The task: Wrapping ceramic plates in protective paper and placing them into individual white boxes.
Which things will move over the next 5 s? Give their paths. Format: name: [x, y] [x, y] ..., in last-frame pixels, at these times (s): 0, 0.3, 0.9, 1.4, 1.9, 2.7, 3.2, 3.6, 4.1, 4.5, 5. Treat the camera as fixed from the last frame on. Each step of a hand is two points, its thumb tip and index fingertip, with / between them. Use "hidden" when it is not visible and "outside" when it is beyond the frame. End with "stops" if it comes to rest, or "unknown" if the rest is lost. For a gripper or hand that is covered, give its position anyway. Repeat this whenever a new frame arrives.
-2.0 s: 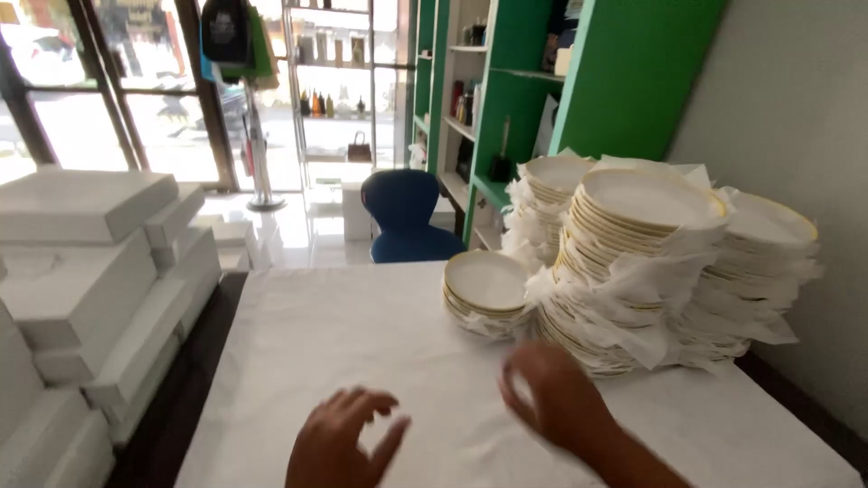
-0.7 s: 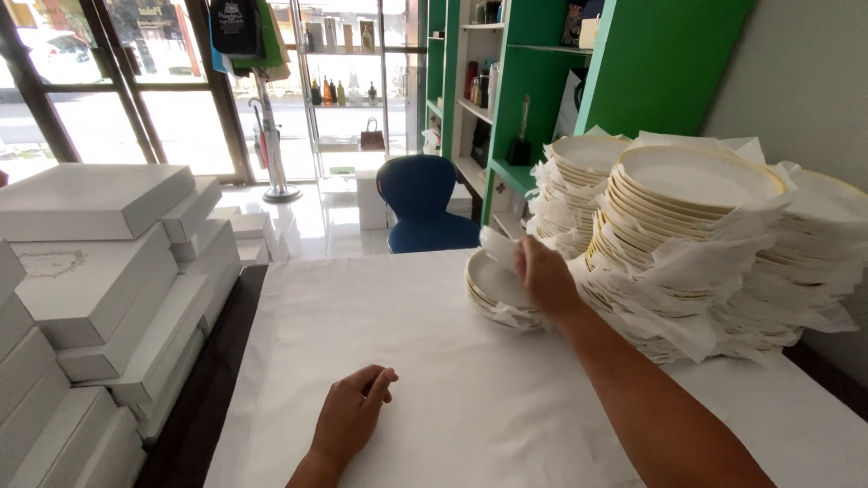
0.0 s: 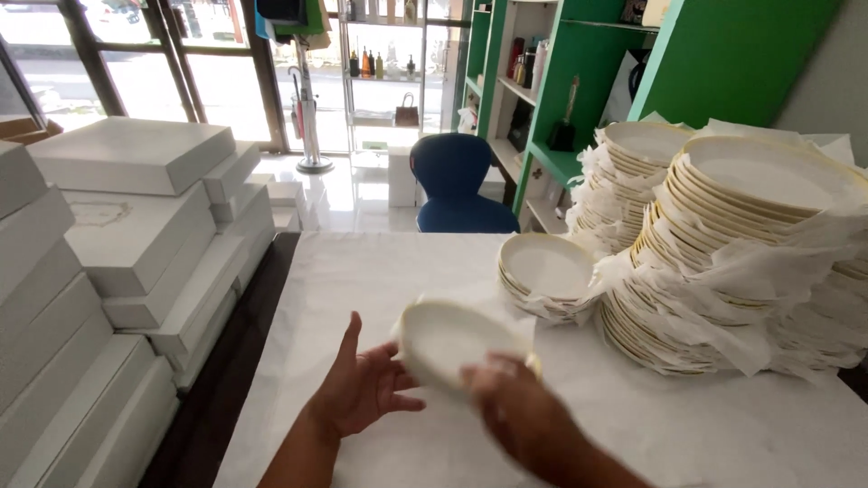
white plate with yellow rim: [464, 347] [451, 425] [436, 452] [436, 441] [472, 403] [598, 427] [595, 436] stops
white protective paper sheet: hidden hidden hidden hidden [405, 478] [437, 424] [449, 406] [451, 324] [439, 446] [438, 466] [432, 451]
left hand: [355, 314]/[428, 342] [397, 395]/[425, 386] [398, 372]/[388, 395] [392, 367]/[372, 382] [393, 368]/[385, 388] [384, 375]/[378, 390] [416, 356]/[418, 353] [363, 338]/[381, 336] outside [395, 439]/[400, 382] outside/[392, 392]
right hand: [485, 401]/[464, 383] outside/[434, 477] [456, 393]/[471, 385] [457, 393]/[472, 390] [516, 350]/[511, 370] [662, 436]/[679, 471] [495, 355]/[498, 296] [493, 349]/[509, 357] outside [480, 424]/[470, 390] outside/[460, 383]

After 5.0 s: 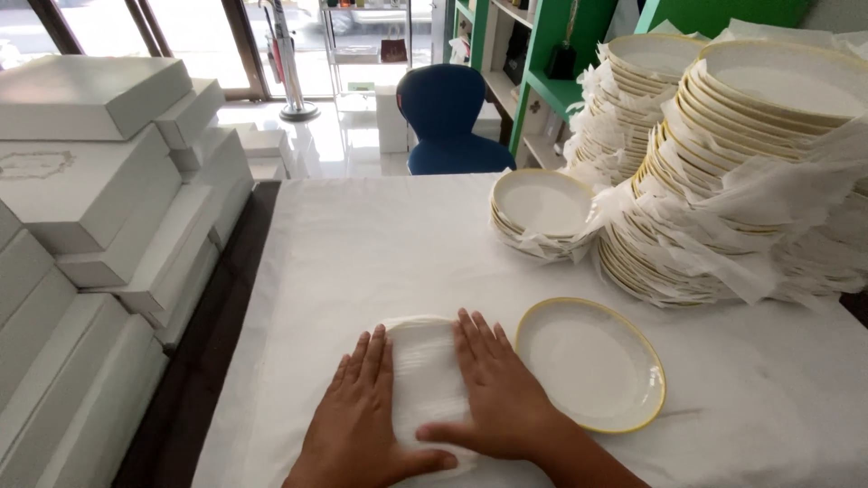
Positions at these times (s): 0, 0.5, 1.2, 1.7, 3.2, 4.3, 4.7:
white plate with yellow rim: [590, 365] [591, 365] [486, 326] [431, 388] hidden [438, 392] [438, 392]
white protective paper sheet: [426, 390] [435, 410] [435, 410] [435, 410] hidden hidden hidden
white box with gold emblem: hidden hidden hidden hidden outside [407, 266] [399, 274]
left hand: [456, 464]/[384, 336] [337, 363]/[334, 393] [353, 381]/[349, 407] [351, 381]/[345, 406] [325, 377]/[331, 385] [395, 280]/[340, 238] [418, 309]/[360, 273]
right hand: [419, 434]/[453, 324] [648, 360]/[638, 360] [557, 315]/[556, 329] [504, 369]/[483, 339] outside [462, 285]/[457, 247] [438, 306]/[436, 274]

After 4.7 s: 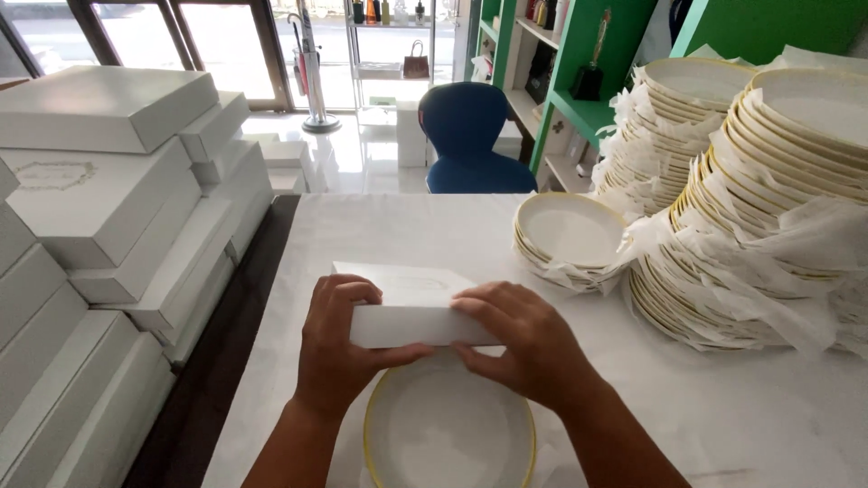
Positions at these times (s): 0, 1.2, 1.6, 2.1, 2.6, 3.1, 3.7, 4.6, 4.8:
white box with gold emblem: [414, 306] [432, 305] [447, 307] [434, 294] [424, 284] [424, 286] [417, 285] [420, 300] [416, 288]
left hand: [433, 345]/[372, 304] [434, 349]/[398, 293] [397, 313]/[401, 311] [386, 307]/[394, 325] [392, 306]/[401, 302] [405, 312]/[418, 303] [360, 316]/[383, 303] [359, 307]/[359, 300] [348, 300]/[350, 295]
right hand: [454, 343]/[454, 309] [463, 343]/[454, 309] [493, 336]/[500, 275] [506, 308]/[555, 289] outside/[527, 400] [418, 390]/[430, 345] [402, 406]/[366, 382] [532, 255]/[524, 250] [583, 308]/[572, 343]

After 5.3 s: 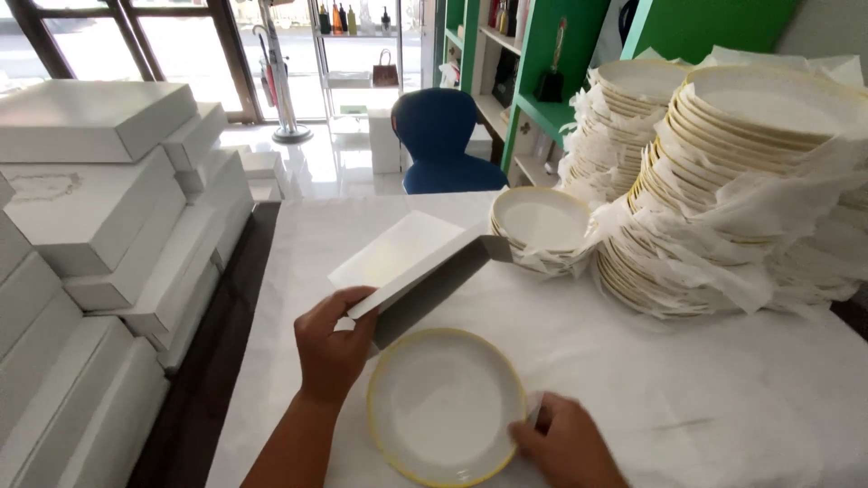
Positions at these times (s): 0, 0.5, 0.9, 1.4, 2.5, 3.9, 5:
white plate with yellow rim: [446, 407] [474, 381] [480, 389] [520, 362] hidden hidden hidden
white protective paper sheet: hidden [509, 457] [511, 474] [540, 451] hidden hidden hidden
white box with gold emblem: [411, 274] [412, 276] [411, 272] [441, 291] [463, 346] [422, 320] [434, 305]
left hand: [372, 301]/[374, 296] [371, 304]/[378, 299] [373, 304]/[379, 299] [447, 339]/[444, 333] [404, 316]/[400, 304] [322, 354]/[320, 358] [357, 312]/[367, 307]
right hand: [515, 429]/[521, 428] [523, 391]/[530, 386] [544, 404]/[531, 379] [580, 387]/[579, 371] [542, 373]/[525, 351] [459, 341]/[485, 290] [519, 277]/[528, 259]

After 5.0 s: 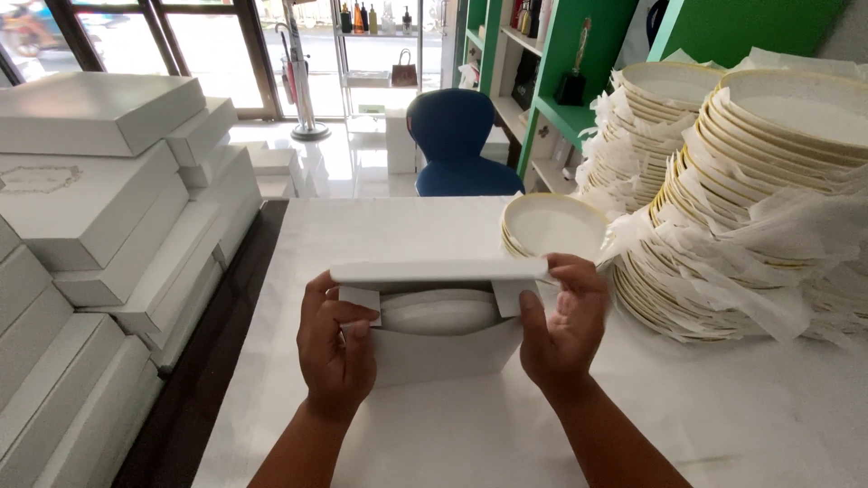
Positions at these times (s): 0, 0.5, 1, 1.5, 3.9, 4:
white box with gold emblem: [439, 319] [449, 326] [434, 333] [426, 333] [765, 437] [799, 439]
left hand: [357, 323]/[368, 317] [347, 309]/[371, 304] [391, 348]/[356, 310] [391, 327]/[373, 299] outside/[520, 483] [493, 487]/[518, 477]
right hand: [533, 292]/[543, 273] [541, 303]/[529, 295] [500, 332]/[515, 295] [496, 307]/[502, 281] outside/[847, 450] outside

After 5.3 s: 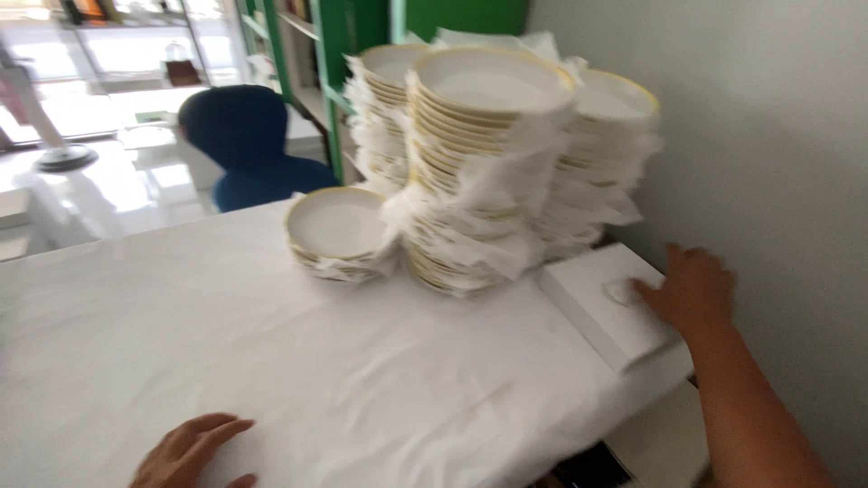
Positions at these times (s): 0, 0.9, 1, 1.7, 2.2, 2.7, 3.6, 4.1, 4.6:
white box with gold emblem: [614, 304] [422, 339] stops
white plate with yellow rim: [340, 222] [334, 212] [334, 214] [244, 173] [150, 395] [183, 468] [180, 405] [418, 363] [420, 373]
white plate with yellow rim: hidden hidden hidden hidden hidden hidden outside [198, 475] [198, 475]
white protective paper sheet: hidden hidden hidden hidden hidden hidden outside [212, 474] [183, 458]
left hand: [251, 473]/[247, 420] [180, 385]/[195, 375] [181, 383]/[196, 369] [99, 366]/[188, 327] [9, 375]/[158, 364] [84, 467]/[169, 420] [120, 413]/[143, 450] [129, 428]/[124, 429] [91, 391]/[90, 413]
right hand: [632, 274]/[666, 247] [301, 250]/[312, 250] [308, 236]/[315, 242] [265, 169]/[274, 180] [175, 453]/[170, 456] outside [176, 312]/[205, 303] [449, 326]/[447, 313] [424, 329]/[450, 322]

